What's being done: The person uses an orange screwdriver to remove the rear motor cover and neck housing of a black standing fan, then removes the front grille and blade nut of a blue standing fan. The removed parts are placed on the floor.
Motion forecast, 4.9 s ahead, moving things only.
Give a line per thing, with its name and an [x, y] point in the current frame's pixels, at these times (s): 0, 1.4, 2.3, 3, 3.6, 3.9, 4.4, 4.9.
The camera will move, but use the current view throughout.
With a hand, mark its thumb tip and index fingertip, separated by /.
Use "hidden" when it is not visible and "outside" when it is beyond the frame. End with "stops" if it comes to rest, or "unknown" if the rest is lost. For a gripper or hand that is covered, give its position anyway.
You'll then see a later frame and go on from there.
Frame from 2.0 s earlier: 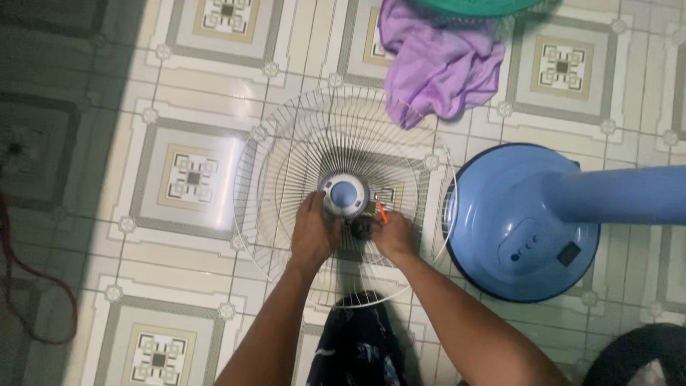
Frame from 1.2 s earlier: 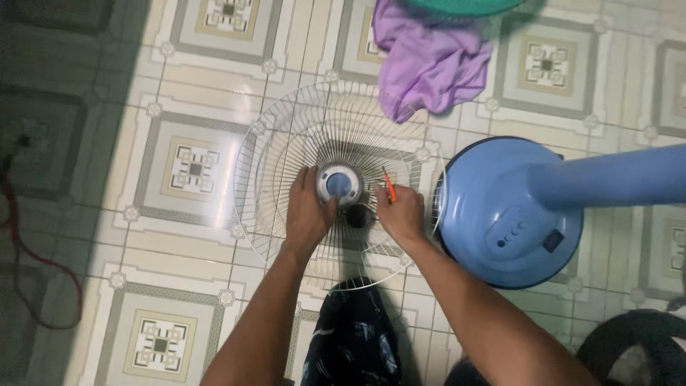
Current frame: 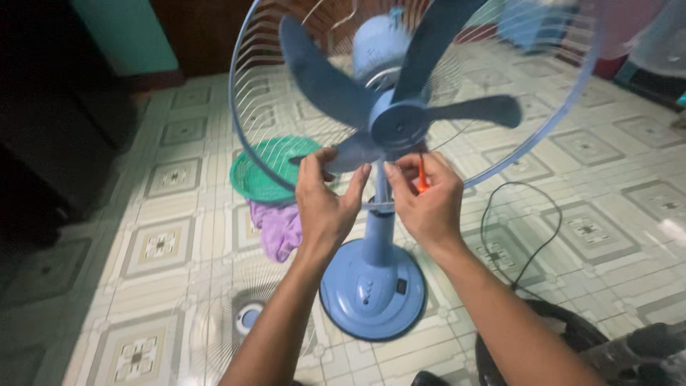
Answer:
orange screwdriver: [422, 176] [432, 105] [477, 124] [412, 155] [418, 154] [416, 155] [420, 166] [426, 165]
left hand: [366, 169]/[334, 151] [408, 132]/[391, 123] [378, 145]/[363, 114] [387, 139]/[371, 115] [396, 147]/[369, 130] [396, 148]/[373, 109] [410, 170]/[385, 160] [406, 148]/[349, 118]
right hand: [389, 168]/[398, 169] [399, 143]/[428, 106] [448, 124]/[469, 118] [411, 169]/[401, 164] [418, 169]/[414, 152] [414, 169]/[413, 157] [417, 178]/[418, 158] [425, 176]/[424, 156]

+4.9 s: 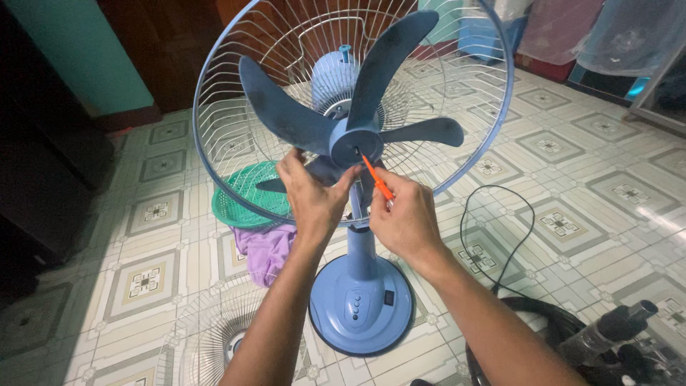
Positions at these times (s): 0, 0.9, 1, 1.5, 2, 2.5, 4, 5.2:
orange screwdriver: [376, 179] [368, 159] [367, 158] [366, 156] [377, 169] [381, 165] [401, 133] hidden
left hand: [357, 166]/[303, 145] [357, 158]/[342, 161] [357, 158]/[343, 161] [357, 156]/[346, 161] [356, 155]/[343, 162] [358, 157]/[349, 169] [358, 166]/[332, 146] [374, 165]/[357, 147]
right hand: [376, 189]/[374, 171] [383, 197]/[382, 162] [379, 193]/[377, 163] [379, 190]/[378, 156] [378, 177]/[376, 168] [387, 187]/[397, 183] [367, 154]/[400, 146] [366, 103]/[370, 80]

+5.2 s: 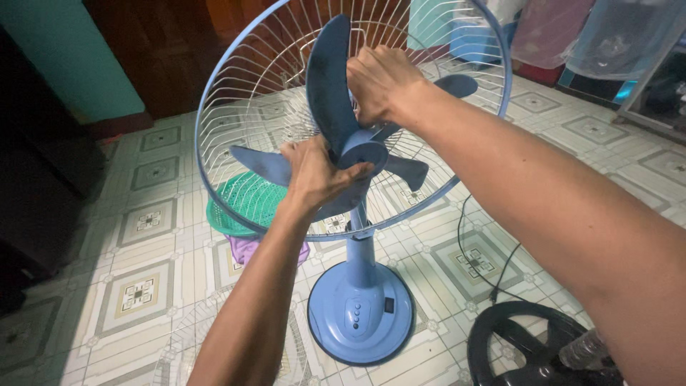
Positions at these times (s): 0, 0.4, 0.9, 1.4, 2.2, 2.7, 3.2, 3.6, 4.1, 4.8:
orange screwdriver: hidden [340, 75] [432, 144] [385, 185] [376, 172] [377, 175] [381, 172] [377, 174] [379, 182] [379, 185]
blue fan blade: [363, 155] [359, 156] [353, 160] [340, 156] [343, 154] [345, 154] stops
left hand: [370, 169]/[352, 150] [363, 174]/[338, 159] [348, 187]/[323, 160] [326, 108]/[331, 91] [360, 124]/[393, 112] [356, 136]/[390, 114] [347, 130]/[383, 117] [345, 139]/[386, 120] [358, 133]/[393, 107] [363, 124]/[399, 99]
right hand: [360, 106]/[364, 82] [353, 112]/[357, 75] [388, 134]/[391, 157] [365, 147]/[362, 155] [353, 117]/[352, 140] [348, 123]/[350, 143] [351, 128]/[353, 140] [341, 131]/[349, 147] [356, 128]/[353, 150] [363, 127]/[358, 158]

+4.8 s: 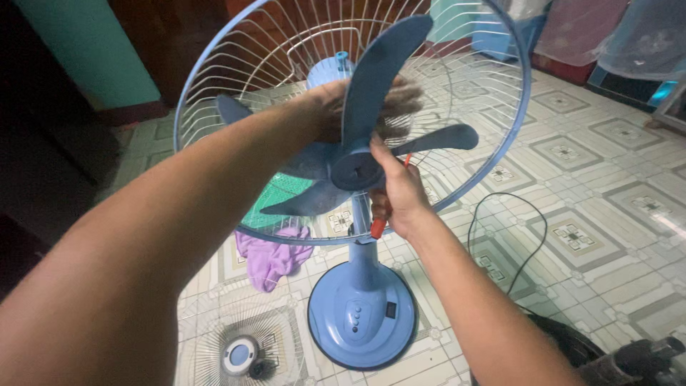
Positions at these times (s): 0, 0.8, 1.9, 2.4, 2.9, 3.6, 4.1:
orange screwdriver: [389, 200] [411, 207] [367, 175] [411, 183] [414, 193] [358, 240] [266, 310]
blue fan blade: [357, 168] [360, 162] [359, 158] [357, 161] [370, 174] [308, 240] [221, 322]
left hand: [376, 131]/[417, 107] [343, 168]/[327, 140] [333, 131]/[320, 123] [361, 174]/[331, 144] [370, 183]/[347, 146] [303, 253]/[283, 226] [222, 334]/[198, 320]
right hand: [375, 137]/[369, 169] [378, 181]/[376, 184] [354, 164]/[354, 179] [365, 182]/[373, 158] [364, 191]/[386, 168] [313, 251]/[325, 224] [241, 326]/[244, 315]

